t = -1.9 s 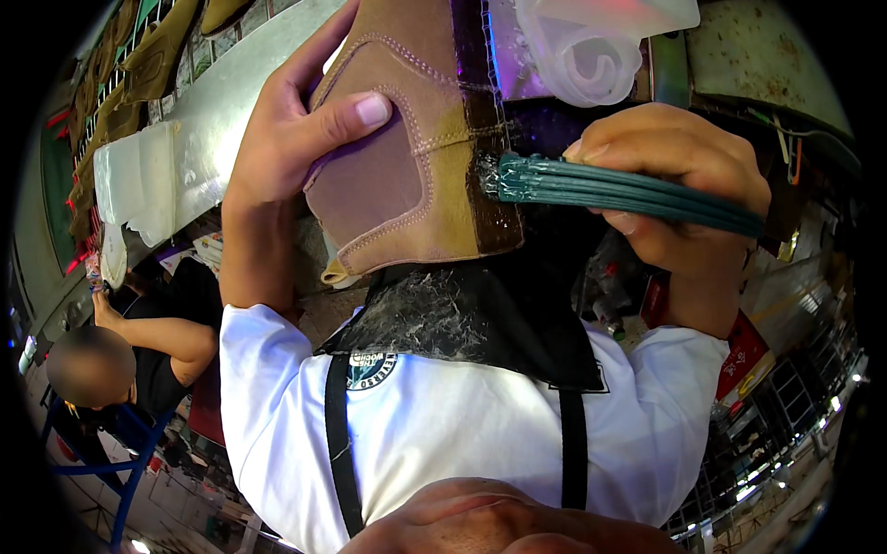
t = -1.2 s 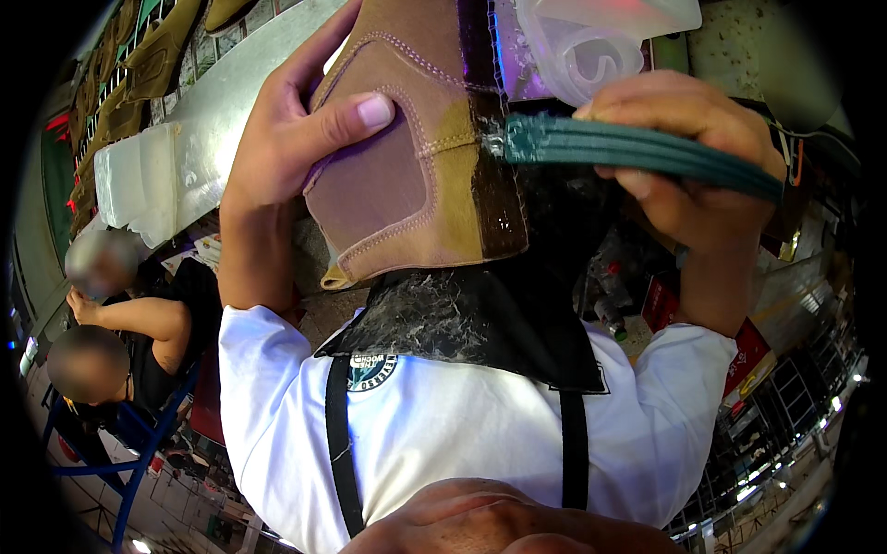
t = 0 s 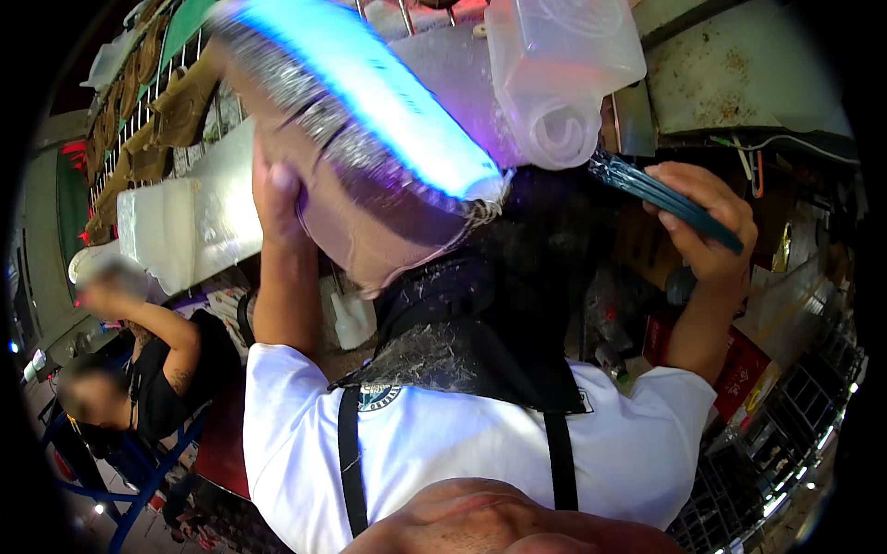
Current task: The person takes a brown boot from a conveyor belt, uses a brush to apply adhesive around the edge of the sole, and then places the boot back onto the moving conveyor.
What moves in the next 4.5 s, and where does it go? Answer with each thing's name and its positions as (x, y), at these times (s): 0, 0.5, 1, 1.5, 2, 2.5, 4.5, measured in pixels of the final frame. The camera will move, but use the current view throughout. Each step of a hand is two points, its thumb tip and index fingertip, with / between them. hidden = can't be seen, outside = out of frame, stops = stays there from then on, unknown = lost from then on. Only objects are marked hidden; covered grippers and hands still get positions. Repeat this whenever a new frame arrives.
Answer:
brown suede boot: (363, 150) (326, 24) outside outside outside outside hidden
brown suede boot: hidden hidden hidden (156, 138) (156, 138) (156, 138) (165, 19)
teal-handled glue brush: (665, 201) (658, 182) (643, 168) (654, 125) outside (643, 11) (649, 60)
left hand: (285, 160)/(291, 91) (316, 23)/outside outside (342, 6)/outside (374, 90)/(372, 94) (374, 93)/(371, 80) (208, 29)/(152, 14)
right hand: (663, 210)/(662, 173) (655, 194)/(662, 163) (642, 188)/(642, 154) (698, 153)/(655, 106) outside outside (683, 37)/(657, 34)

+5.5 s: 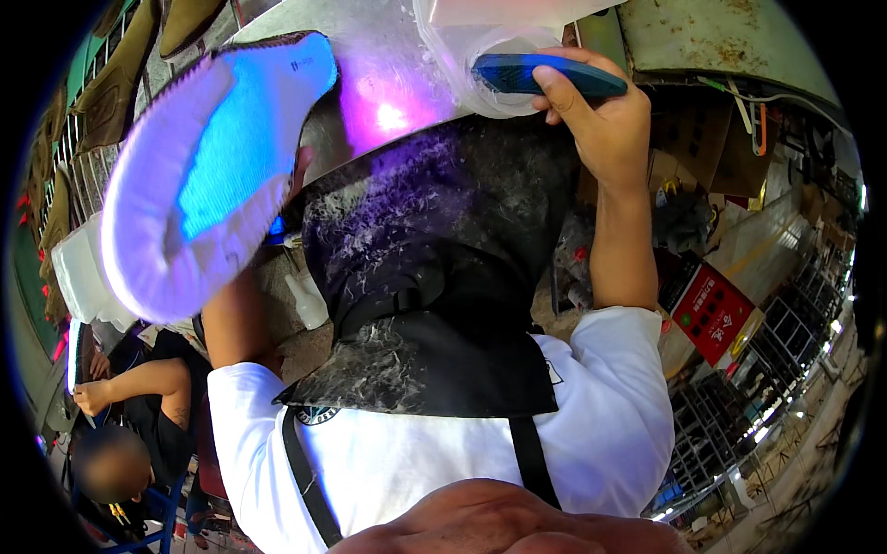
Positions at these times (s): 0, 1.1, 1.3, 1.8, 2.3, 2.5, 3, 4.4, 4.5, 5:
brown suede boot: (219, 173) (308, 186) (304, 188) (303, 189) (304, 188) (306, 189) (306, 187) (312, 194) (314, 193) (342, 199)
teal-handled glue brush: (549, 76) (390, 227) (401, 205) (391, 161) (399, 95) (400, 86) (390, 91) (417, 259) (418, 269) (445, 317)
left hand: (281, 119)/(255, 64) (323, 217)/(268, 252) (320, 225)/(261, 258) (306, 248)/(269, 264) (303, 247)/(274, 267) (303, 247)/(279, 269) (299, 249)/(280, 268) (296, 234)/(292, 227) (298, 228)/(293, 221) (315, 192)/(312, 197)
right hand: (542, 76)/(540, 59) (403, 243)/(377, 205) (406, 216)/(384, 177) (384, 180)/(372, 143) (379, 112)/(386, 85) (385, 101)/(377, 70) (380, 102)/(369, 68) (410, 271)/(396, 235) (411, 284)/(399, 246) (435, 334)/(438, 280)

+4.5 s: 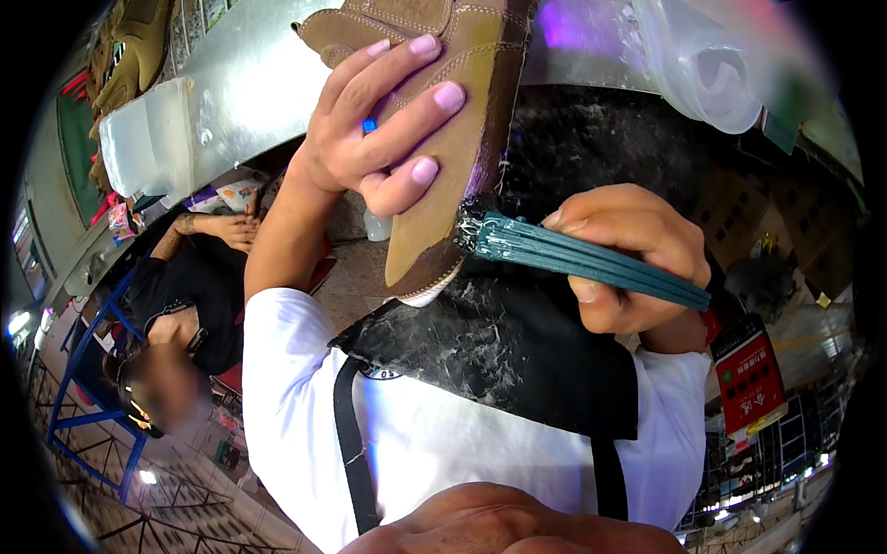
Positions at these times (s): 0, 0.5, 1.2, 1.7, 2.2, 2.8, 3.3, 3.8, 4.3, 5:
brown suede boot: (446, 108) (483, 140) (513, 127) (520, 128) (522, 131) (544, 121) (599, 120) (683, 39) outside outside
teal-handled glue brush: (585, 256) (613, 335) (672, 234) (718, 168) (695, 294) (729, 333) (767, 435) (814, 450) hidden hidden
left hand: (433, 144)/(444, 138) (472, 110)/(491, 119) (489, 99)/(504, 87) (493, 110)/(511, 112) (494, 113)/(525, 116) (513, 104)/(562, 95) (542, 80)/(628, 26) unknown
right hand: (564, 267)/(576, 222) (589, 347)/(625, 293) (663, 263)/(677, 200) (702, 196)/(696, 141) (669, 306)/(693, 270) (702, 354)/(721, 298) (756, 400)/(791, 392) unknown

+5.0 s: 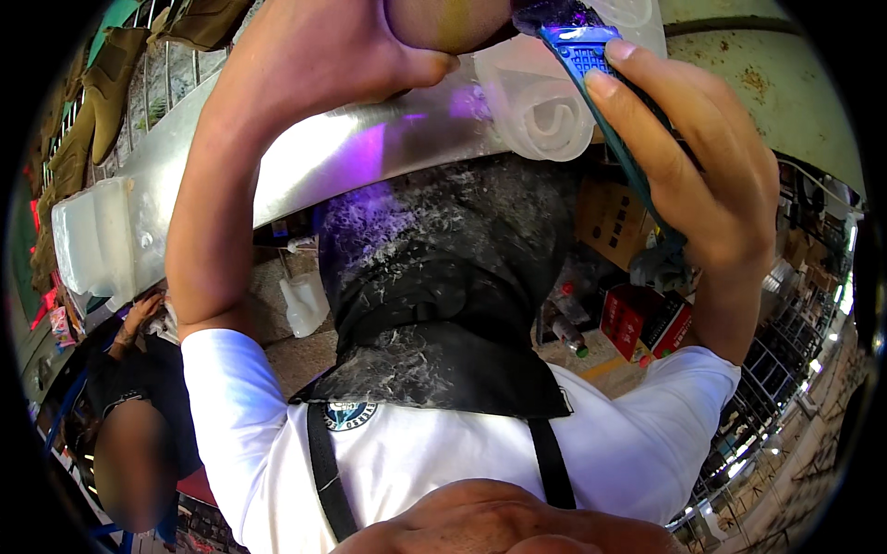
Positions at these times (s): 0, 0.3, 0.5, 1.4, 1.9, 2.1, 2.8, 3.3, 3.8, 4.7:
brown suede boot: (446, 25) (375, 17) (344, 59) (320, 94) (313, 102) (309, 105) (280, 84) (283, 99) (312, 142) (380, 238)
teal-handled glue brush: (610, 111) (614, 72) (591, 36) (555, 54) (467, 85) (441, 98) (584, 139) (600, 137) (516, 158) (575, 157)
left hand: (445, 65)/outside (392, 73)/outside (353, 107)/outside (348, 143)/outside (336, 121)/outside (337, 117)/outside (331, 163)/(252, 68) (307, 162)/(228, 64) unknown
right hand: (618, 121)/(596, 75) (607, 95)/(617, 37) (556, 52)/outside (528, 37)/outside (449, 82)/(426, 42) (446, 102)/(415, 72) (576, 142)/(581, 126) (612, 137)/(600, 126) (536, 205)/(524, 142) (567, 175)/(564, 126)

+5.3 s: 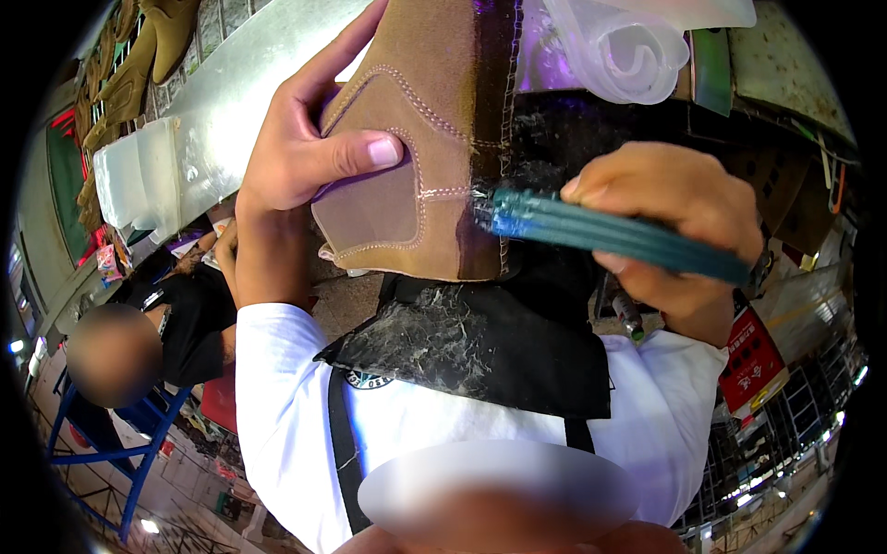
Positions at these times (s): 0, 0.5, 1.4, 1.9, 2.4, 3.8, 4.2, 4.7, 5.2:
brown suede boot: (423, 152) (428, 145) (425, 141) (420, 131) (400, 119) (345, 115) (361, 152) (370, 170) (395, 183)
teal-handled glue brush: (613, 235) (614, 212) (632, 162) (621, 224) (620, 229) (790, 194) (814, 248) (779, 265) (720, 233)
left hand: (394, 149)/(384, 16) (407, 130)/(390, 2) (407, 108)/outside (382, 83)/outside (356, 58)/outside (308, 148)/(358, 138) (347, 205)/(408, 199) (389, 215)/(440, 223) (413, 221)/(474, 232)
right hand: (599, 244)/(600, 189) (607, 229)/(609, 173) (625, 190)/(614, 140) (612, 243)/(606, 181) (620, 227)/(598, 175) (808, 164)/(767, 74) (824, 211)/(800, 134) (794, 261)/(771, 208) (736, 255)/(703, 211)

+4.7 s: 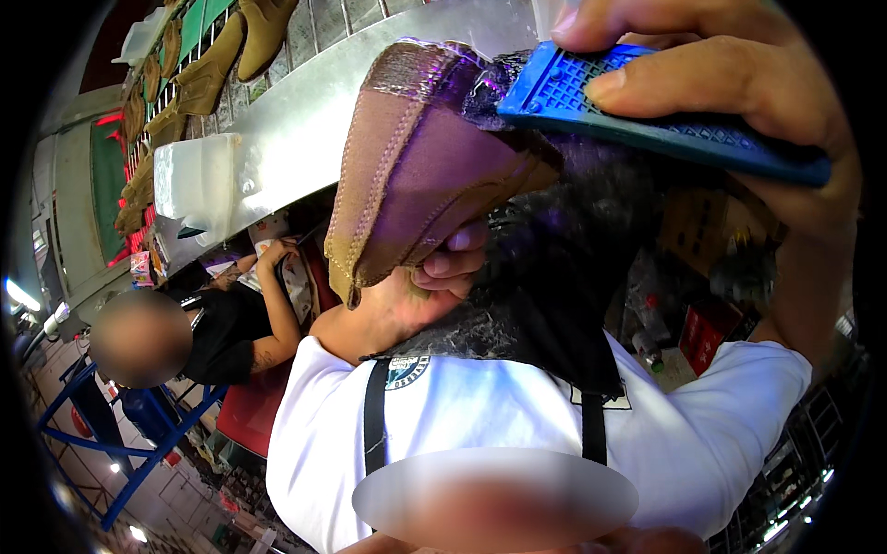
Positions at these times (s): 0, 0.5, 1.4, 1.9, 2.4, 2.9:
brown suede boot: (423, 159) (440, 169) (365, 184) (323, 133) (298, 71) outside
teal-handled glue brush: (644, 114) (623, 128) (698, 112) (677, 82) (677, 90) (679, 117)
left hand: (434, 194)/(471, 200) (451, 199)/(495, 205) (364, 192)/(394, 167) (391, 178)/(379, 127) (270, 54)/(279, 18) outside
right hand: (655, 110)/(617, 87) (641, 139)/(607, 118) (689, 125)/(695, 91) (708, 91)/(680, 64) (709, 96)/(680, 69) (715, 134)/(689, 100)

